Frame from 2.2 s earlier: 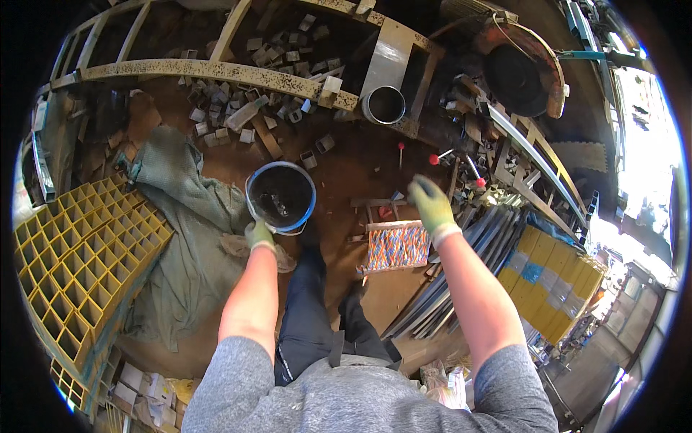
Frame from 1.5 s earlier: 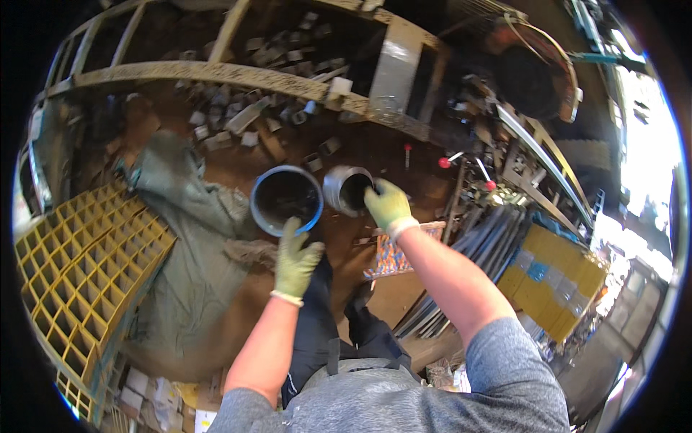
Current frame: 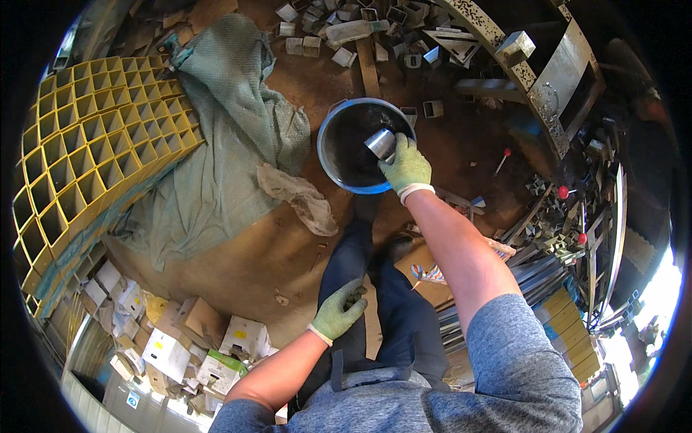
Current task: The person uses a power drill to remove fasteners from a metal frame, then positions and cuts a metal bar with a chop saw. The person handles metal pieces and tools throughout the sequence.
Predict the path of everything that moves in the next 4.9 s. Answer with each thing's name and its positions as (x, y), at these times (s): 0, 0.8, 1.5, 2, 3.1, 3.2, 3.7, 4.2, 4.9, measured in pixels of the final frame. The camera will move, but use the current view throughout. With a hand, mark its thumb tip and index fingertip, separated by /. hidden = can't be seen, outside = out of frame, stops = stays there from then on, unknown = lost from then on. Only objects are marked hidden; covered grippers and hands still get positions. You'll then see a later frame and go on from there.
stainless steel cup: (381, 144) (399, 189) (554, 227) (571, 214) (596, 210) (599, 209) (607, 242) (407, 151) (371, 159)
left hand: (364, 303)/(361, 281) (356, 126)/(341, 95) outside outside outside outside outside outside outside
right hand: (382, 165)/(399, 135) (410, 199)/(403, 176) (548, 238)/(542, 235) (567, 220)/(564, 227) (584, 213)/(593, 221) (586, 214)/(599, 220) (597, 252)/(598, 254) (401, 178)/(422, 149) (375, 168)/(383, 153)

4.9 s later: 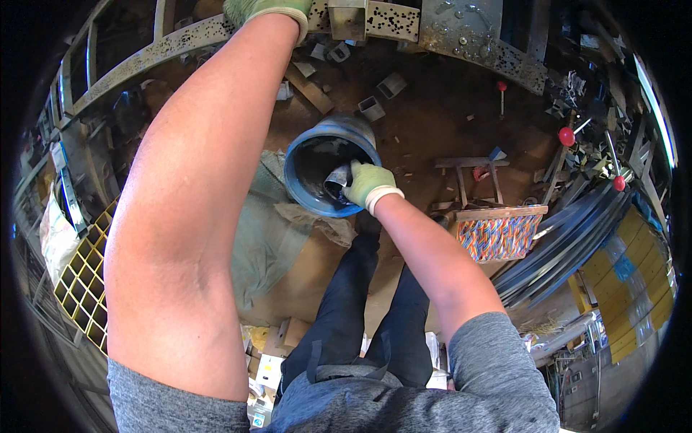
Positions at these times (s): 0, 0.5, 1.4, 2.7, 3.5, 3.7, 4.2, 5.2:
stainless steel cup: (338, 183) (374, 197) (636, 161) (626, 135) (648, 176) (616, 219) (347, 186) (335, 182)
right hand: (347, 188)/(355, 165) (394, 208)/(397, 176) (639, 178)/(633, 174) (625, 142)/(638, 153) (645, 185)/(652, 189) (609, 241)/(622, 234) (365, 205)/(363, 171) (345, 184)/(353, 164)

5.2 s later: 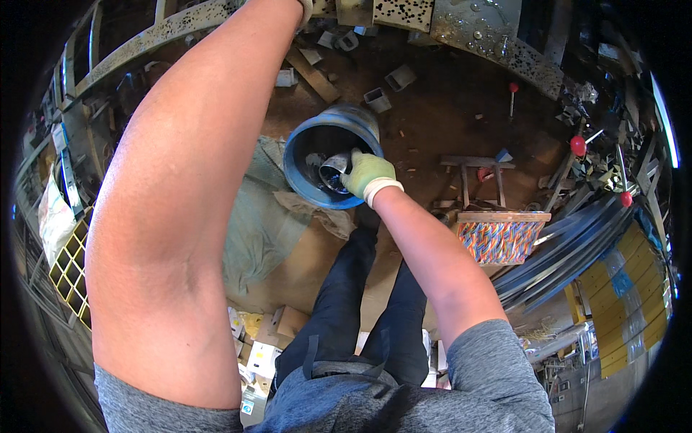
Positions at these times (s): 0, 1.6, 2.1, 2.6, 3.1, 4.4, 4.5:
stainless steel cup: (336, 173) (630, 159) (627, 152) (629, 151) (640, 150) (418, 192) (375, 191)
right hand: (346, 177)/(355, 156) (633, 172)/(629, 174) (631, 161)/(627, 166) (632, 159)/(629, 166) (637, 159)/(649, 171) (423, 231)/(457, 189) (389, 221)/(407, 180)

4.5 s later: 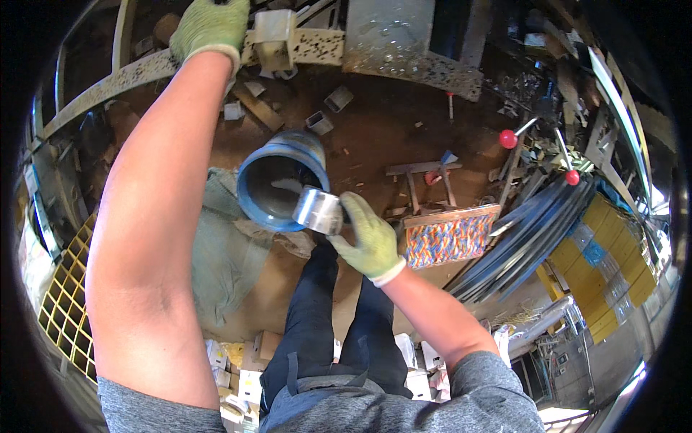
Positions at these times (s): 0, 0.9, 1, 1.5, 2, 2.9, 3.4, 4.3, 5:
stainless steel cup: (319, 211) (283, 191) (281, 194) (281, 181) (279, 207) (539, 205) (590, 155) (566, 132) (584, 127)
right hand: (335, 237)/(346, 197) (288, 203)/(297, 179) (286, 203)/(298, 180) (291, 194)/(294, 167) (287, 207)/(295, 188) (549, 221)/(538, 205) (592, 170)/(583, 166) (570, 137)/(563, 146) (580, 132)/(594, 142)

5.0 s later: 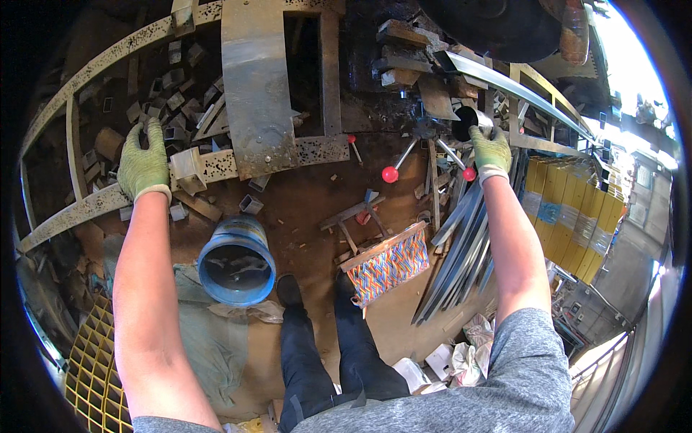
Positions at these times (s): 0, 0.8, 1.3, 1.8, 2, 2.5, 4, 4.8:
stainless steel cup: (471, 122) (499, 153) (266, 283) (253, 270) stops
teal cordless drill: hidden hidden hidden (105, 283) (105, 283) (105, 283) (105, 283) (65, 329)
left hand: (156, 119)/(139, 127) (158, 117)/(139, 122) (145, 118)/(133, 115) (256, 375)/(251, 371) (281, 407)/(279, 404) outside/(288, 431) (121, 295)/(117, 291) (85, 346)/(92, 337)
right hand: (471, 128)/(491, 127) (510, 167)/(511, 157) (280, 289)/(283, 261) (276, 270)/(277, 258) (298, 291)/(299, 277) (348, 327)/(351, 309) (62, 217)/(50, 195) (60, 231)/(45, 205)

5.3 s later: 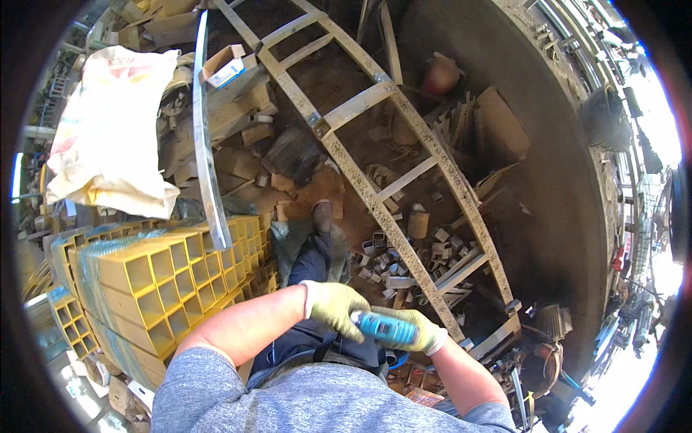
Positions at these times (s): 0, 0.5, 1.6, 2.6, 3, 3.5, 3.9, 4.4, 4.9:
teal cordless drill: (384, 327) (344, 137) (341, 128) (348, 142) (345, 143) (346, 143) (337, 139) (342, 142) (350, 145)
left hand: (356, 344)/(362, 325) (293, 119)/(300, 121) (299, 149)/(311, 152) (331, 135)/(348, 145) (326, 137)/(343, 141) (326, 140)/(341, 140) (324, 134)/(340, 139) (326, 136)/(345, 143) (329, 141)/(347, 143)
right hand: (381, 342)/(372, 314) (344, 157)/(342, 158) (338, 151)/(339, 145) (344, 165)/(347, 155) (342, 168)/(347, 158) (346, 166)/(350, 155) (333, 165)/(329, 145) (338, 168)/(334, 151) (350, 171)/(342, 154)

